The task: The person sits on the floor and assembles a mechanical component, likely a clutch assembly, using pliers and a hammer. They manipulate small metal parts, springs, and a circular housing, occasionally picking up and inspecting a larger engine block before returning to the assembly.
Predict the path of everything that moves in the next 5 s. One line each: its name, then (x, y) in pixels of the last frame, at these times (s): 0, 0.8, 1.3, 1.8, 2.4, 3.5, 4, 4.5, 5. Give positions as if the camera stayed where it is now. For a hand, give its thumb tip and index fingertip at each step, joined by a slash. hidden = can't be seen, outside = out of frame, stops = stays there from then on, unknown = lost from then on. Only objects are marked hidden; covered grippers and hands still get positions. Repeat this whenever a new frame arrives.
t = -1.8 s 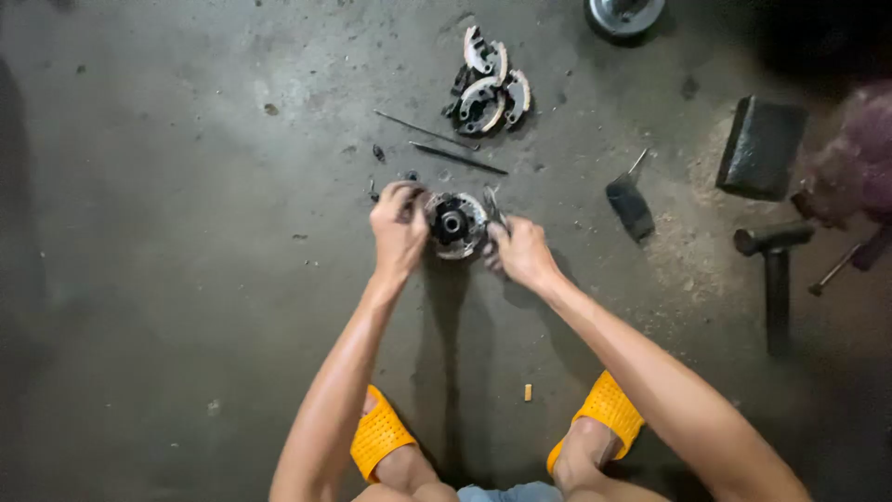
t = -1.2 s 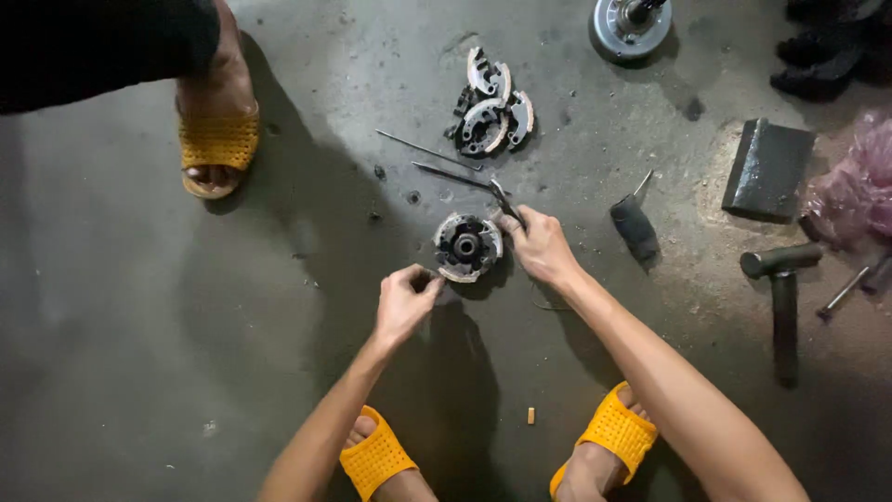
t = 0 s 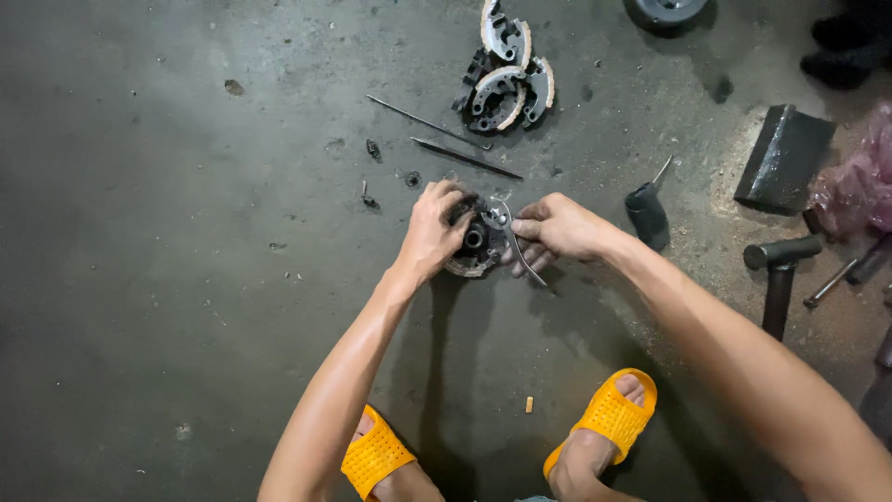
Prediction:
round clutch assembly: (474, 240) (472, 239) (468, 241) (467, 239) (468, 234) (458, 237) (467, 220) stops
dark metal pliers: (514, 240) (510, 219) (509, 219) (505, 215) (499, 156) (527, 194) (500, 217) (467, 245) (465, 248)
small dark coil spring: (369, 199) (369, 199) (369, 199) (369, 199) (369, 199) (369, 199) (365, 206) (424, 215) (433, 236)
left hand: (476, 217)/(473, 203) (473, 214)/(471, 207) (472, 216)/(466, 212) (469, 217)/(463, 210) (470, 273)/(442, 203) (467, 274)/(445, 192) (372, 224)/(371, 223) (429, 222)/(422, 203) (448, 254)/(448, 236)
right hand: (515, 223)/(514, 230) (504, 208)/(511, 234) (501, 207)/(511, 227) (496, 208)/(515, 228) (504, 162)/(508, 184) (502, 198)/(514, 184) (494, 221)/(498, 234) (471, 258)/(485, 286) (472, 263)/(489, 280)

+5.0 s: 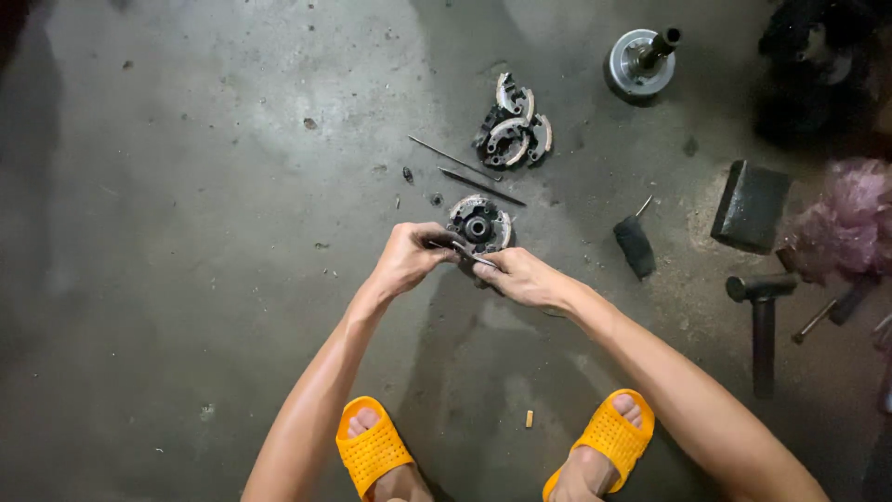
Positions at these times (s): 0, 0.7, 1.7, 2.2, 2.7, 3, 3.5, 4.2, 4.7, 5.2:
dark metal pliers: (474, 257) (481, 270) (514, 250) (500, 249) (517, 208) (489, 241) (478, 262) (481, 257) (525, 203) (508, 230)
small dark coil spring: (447, 241) (466, 253) hidden hidden hidden hidden hidden hidden hidden hidden
small dark coil spring: (436, 198) (436, 198) (436, 198) (436, 198) (436, 191) (439, 207) (455, 245) (460, 244) (435, 243) hidden
left hand: (459, 262)/(460, 246) (467, 257)/(473, 248) (472, 248)/(470, 245) (474, 250)/(471, 244) (431, 195)/(437, 188) (444, 211)/(435, 195) (463, 263)/(462, 242) (471, 258)/(466, 242) (438, 246)/(435, 245) (449, 211)/(444, 213)
right hand: (479, 269)/(494, 287) (479, 281)/(490, 299) (507, 253)/(501, 270) (498, 253)/(500, 268) (507, 225)/(501, 236) (487, 248)/(488, 265) (481, 277)/(491, 286) (472, 276)/(495, 293) (510, 212)/(514, 226) (505, 234)/(497, 253)

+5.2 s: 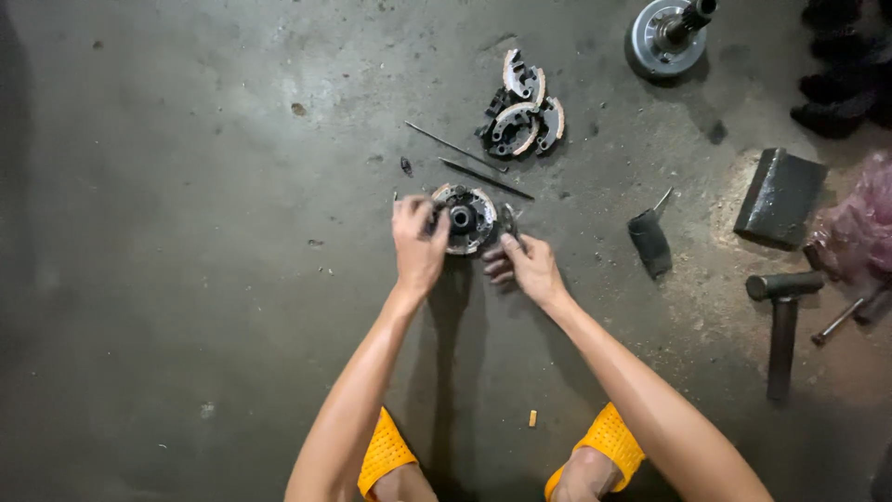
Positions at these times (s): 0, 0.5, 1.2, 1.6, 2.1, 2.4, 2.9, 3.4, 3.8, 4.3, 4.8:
dark metal pliers: (510, 227) (499, 231) (504, 196) (522, 194) (482, 249) (484, 260) (485, 268) (483, 270) (482, 268) (505, 209) (492, 247)
small dark coil spring: (406, 166) (406, 166) (406, 166) (393, 147) (441, 214) (457, 232) (463, 250) (465, 254) (469, 250) (440, 262) hidden
left hand: (446, 211)/(441, 214) (461, 235)/(458, 235) (468, 234)/(465, 227) (401, 153)/(396, 150) (437, 221)/(432, 201) (457, 239)/(452, 221) (468, 265)/(467, 247) (471, 270)/(472, 252) (468, 256)/(470, 241) (442, 268)/(439, 264) (434, 211)/(432, 208)
right hand: (507, 233)/(498, 252) (494, 239)/(490, 257) (505, 211)/(502, 220) (515, 208)/(503, 224) (480, 258)/(487, 279) (483, 266)/(500, 287) (485, 277)/(501, 296) (475, 289)/(496, 300) (478, 280)/(491, 298) (495, 220)/(502, 227) (486, 249)/(477, 264)

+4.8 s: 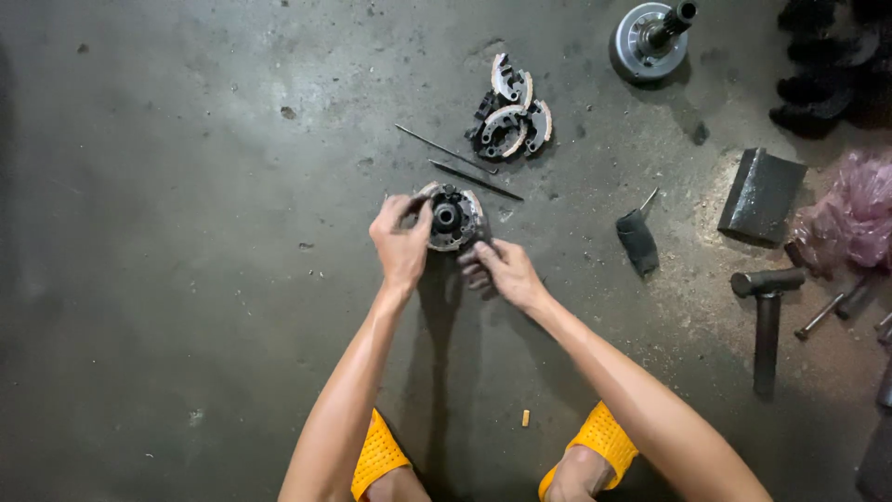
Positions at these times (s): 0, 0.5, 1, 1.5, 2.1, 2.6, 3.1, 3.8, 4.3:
round clutch assembly: (447, 218) (446, 217) (450, 216) (449, 216) (447, 210) (445, 187) (455, 221) (477, 227) (481, 231)
dark metal pliers: (485, 240) (507, 229) (491, 238) (480, 233) (536, 194) (567, 188) stops
thin metal hook rod: (446, 151) (446, 151) (446, 151) (446, 151) (446, 151) (427, 105) (468, 193) (471, 216) (467, 227)
left hand: (428, 203)/(427, 199) (454, 240)/(451, 240) (457, 240)/(454, 238) (459, 240)/(455, 238) (457, 238)/(438, 206) (444, 246)/(414, 171) (462, 262)/(434, 192) (469, 241)/(452, 209) (467, 242)/(454, 225)
right hand: (479, 242)/(470, 258) (502, 239)/(494, 254) (488, 247)/(484, 267) (488, 250)/(485, 267) (539, 210)/(546, 217) (426, 114)/(425, 107) (488, 210)/(496, 208) (494, 226)/(498, 221) (493, 243)/(494, 240)

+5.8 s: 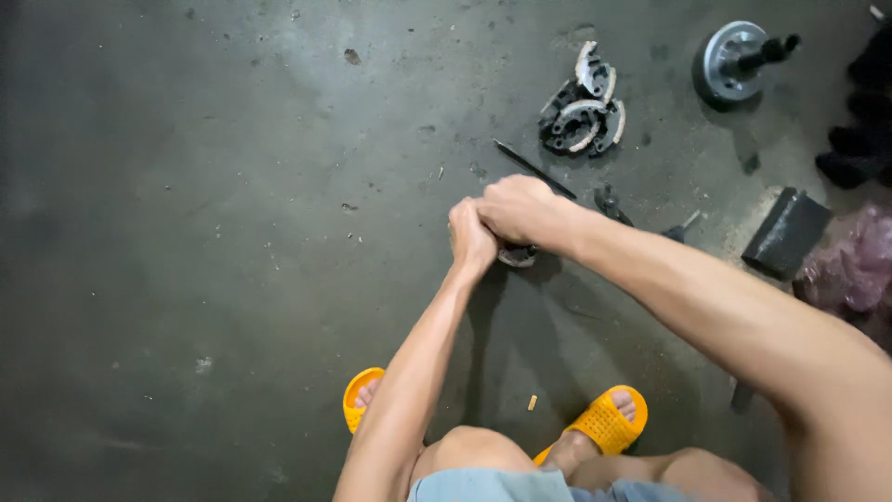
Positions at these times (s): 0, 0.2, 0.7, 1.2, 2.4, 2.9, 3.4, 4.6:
round clutch assembly: (516, 240) (513, 241) (509, 222) (532, 231) (528, 232) (533, 230) (530, 231) (525, 227)
thin metal hook rod: hidden hidden (559, 204) (546, 223) (533, 225) (527, 236) (528, 233) hidden
left hand: (489, 211)/(487, 215) (502, 227)/(492, 221) (531, 247)/(494, 197) (518, 246)/(493, 214) (519, 238)/(504, 220) (514, 239)/(502, 223) (516, 238)/(502, 221) (511, 228)/(499, 212)
right hand: (494, 212)/(500, 222) (488, 212)/(495, 219) (570, 211)/(576, 212) (549, 225)/(558, 222) (538, 223)/(544, 225) (533, 247)/(532, 242) (534, 241)/(528, 242) (519, 229)/(521, 237)

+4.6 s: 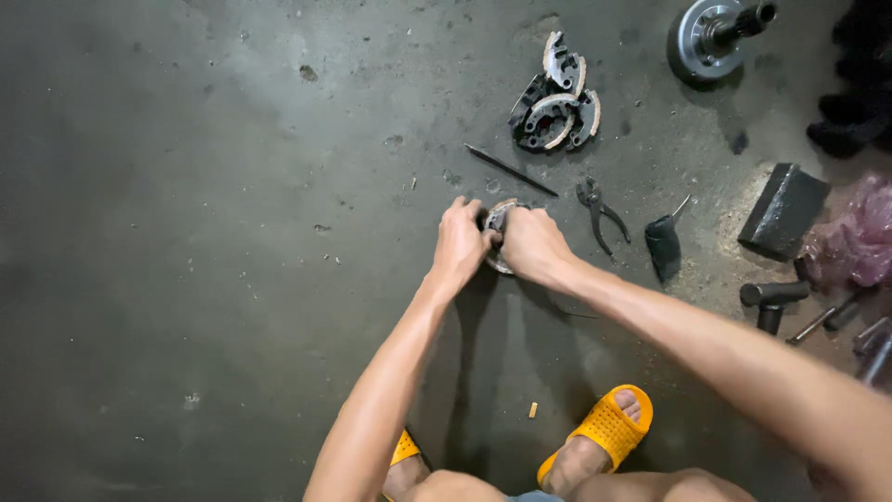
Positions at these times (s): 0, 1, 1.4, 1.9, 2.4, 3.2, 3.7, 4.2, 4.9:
round clutch assembly: (510, 236) (499, 232) (512, 223) (509, 232) (509, 229) (510, 233) (526, 246) (526, 237) (511, 221)
dark metal pliers: (599, 212) (599, 212) (599, 212) (599, 212) (599, 212) (599, 212) (597, 209) (595, 206) (614, 227)
thin metal hook rod: hidden (545, 203) (522, 213) (511, 232) (503, 234) hidden hidden (682, 140) (682, 140)
left hand: (496, 237)/(483, 222) (493, 270)/(507, 197) (508, 262)/(480, 234) (496, 240)/(483, 220) (493, 235)/(480, 216) (498, 233)/(490, 214) (508, 238)/(498, 221) (528, 281)/(519, 208) (521, 257)/(503, 191)
right hand: (503, 240)/(506, 247) (555, 202)/(562, 204) (529, 219)/(537, 220) (524, 237)/(525, 228) (516, 243)/(515, 237) (518, 242)/(516, 241) (521, 219)/(522, 211) (586, 239)/(609, 207) (595, 235)/(600, 243)

